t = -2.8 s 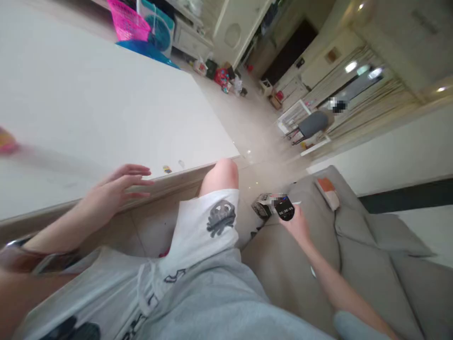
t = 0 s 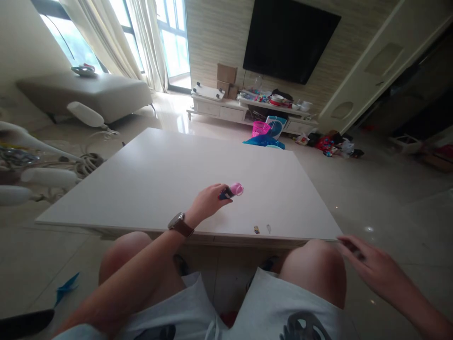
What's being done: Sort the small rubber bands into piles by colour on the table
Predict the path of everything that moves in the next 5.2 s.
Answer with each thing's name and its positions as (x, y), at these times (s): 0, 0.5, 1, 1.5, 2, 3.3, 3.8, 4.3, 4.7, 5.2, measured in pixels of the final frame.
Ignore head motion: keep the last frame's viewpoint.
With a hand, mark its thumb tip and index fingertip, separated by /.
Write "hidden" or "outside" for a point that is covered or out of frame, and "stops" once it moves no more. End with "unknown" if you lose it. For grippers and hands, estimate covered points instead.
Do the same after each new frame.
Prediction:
clear plastic bottle of rubber bands: (226, 194) (226, 199) (228, 202) (226, 194) (227, 199) (228, 199) (231, 196) (246, 182) (244, 183) (246, 179)
pink bottle cap: (237, 190) (239, 192) (240, 193) (263, 199) hidden (259, 202) stops
right hand: (340, 244)/(338, 244) (237, 198)/(235, 196) (238, 198)/(236, 194) (265, 202)/(257, 197) (251, 212)/(250, 213) (240, 224)/(235, 220) (241, 190)/(242, 191) (248, 183)/(250, 173) stops

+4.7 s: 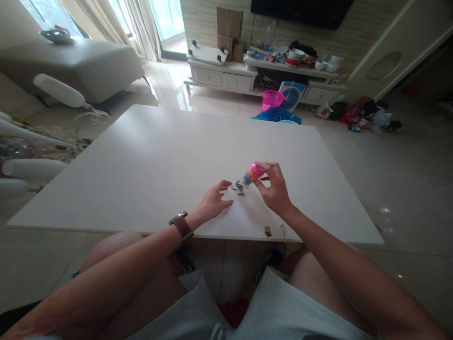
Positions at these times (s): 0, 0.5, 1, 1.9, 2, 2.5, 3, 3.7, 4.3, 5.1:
left hand: (232, 201)/(232, 187) (232, 202)/(233, 188) (234, 200)/(232, 187) (235, 198)/(233, 186) (238, 196)/(234, 184) (237, 189)/(233, 174) (236, 189)/(233, 174) (235, 186)/(232, 173) (234, 186)/(232, 173) (231, 183)/(231, 177)
right hand: (256, 177)/(254, 162) (258, 176)/(257, 161) (257, 177)/(258, 163) (256, 179)/(257, 164) (255, 179)/(259, 165) (256, 176)/(264, 164) (259, 173)/(267, 165) (262, 172)/(270, 166) stops

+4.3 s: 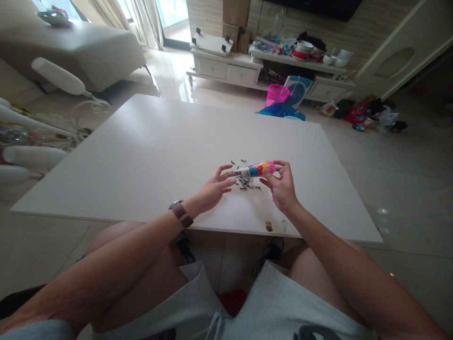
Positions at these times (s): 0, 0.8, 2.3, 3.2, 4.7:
clear plastic bottle of rubber bands: (257, 170) (256, 169) (254, 175) (253, 173) (265, 164)
left hand: (237, 180)/(235, 167) (234, 177)/(234, 172) (242, 184)/(244, 178) (241, 180)/(240, 177) (233, 182)/(231, 178)

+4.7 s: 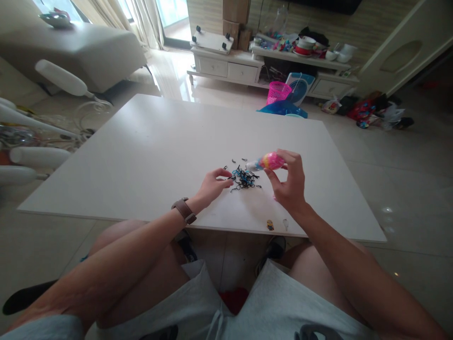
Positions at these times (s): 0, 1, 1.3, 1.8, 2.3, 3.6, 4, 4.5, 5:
clear plastic bottle of rubber bands: (266, 162) (260, 163) (256, 169) (258, 168) (260, 169) (260, 169) (253, 175) (259, 168) (255, 174)
left hand: (234, 181)/(232, 177) (241, 182)/(240, 176) (244, 184)/(246, 178) (241, 184)/(245, 173) (238, 182)/(243, 172) (237, 179)/(239, 172) (243, 187)/(247, 182) (236, 179)/(238, 171) (244, 189)/(248, 181)
right hand: (265, 170)/(270, 155) (263, 169)/(270, 153) (264, 167)/(272, 159) (266, 166)/(274, 163) (267, 166)/(277, 164) (269, 166)/(279, 165) (261, 171)/(268, 170) (265, 168)/(277, 166) (263, 169)/(271, 169)

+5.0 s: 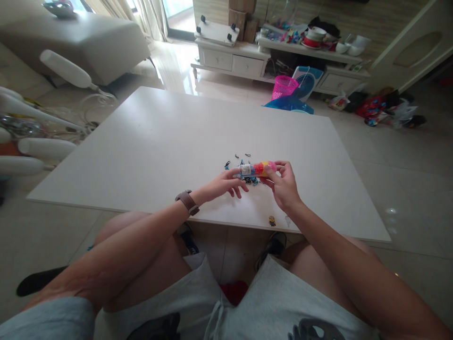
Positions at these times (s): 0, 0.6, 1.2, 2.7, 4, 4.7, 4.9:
clear plastic bottle of rubber bands: (258, 170) (270, 157) (265, 158) (265, 160) (274, 157) (261, 163) (251, 169)
left hand: (247, 184)/(251, 176) (238, 176)/(239, 167) (235, 174)/(235, 170) (236, 181)/(237, 172) (236, 179)/(240, 170) (244, 178)/(245, 166) (251, 182)/(252, 168)
right hand: (267, 164)/(274, 165) (272, 160)/(281, 145) (264, 164)/(268, 148) (262, 167)/(267, 150) (269, 162)/(282, 144) (256, 171)/(263, 151) (245, 181)/(250, 157)

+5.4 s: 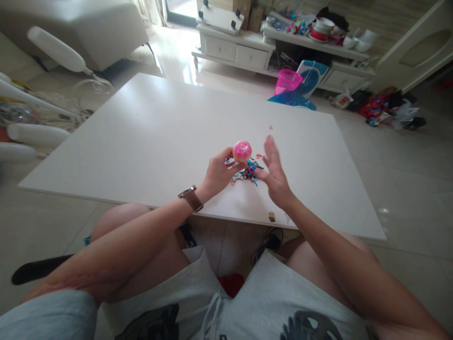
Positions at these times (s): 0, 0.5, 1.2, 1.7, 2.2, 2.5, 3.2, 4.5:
clear plastic bottle of rubber bands: (242, 153) (242, 154) (242, 155) (242, 156) (242, 156) (240, 153) (243, 155) (276, 158)
left hand: (247, 166)/(242, 157) (247, 165)/(243, 158) (248, 167)/(244, 158) (248, 167)/(244, 158) (247, 166)/(244, 157) (245, 165)/(243, 155) (247, 168)/(245, 158) (239, 181)/(247, 170)
right hand: (248, 176)/(257, 142) (247, 178)/(257, 142) (248, 176)/(268, 136) (251, 172)/(276, 134) (243, 184)/(251, 146) (246, 182)/(258, 142) (250, 176)/(262, 141) (273, 157)/(286, 144)

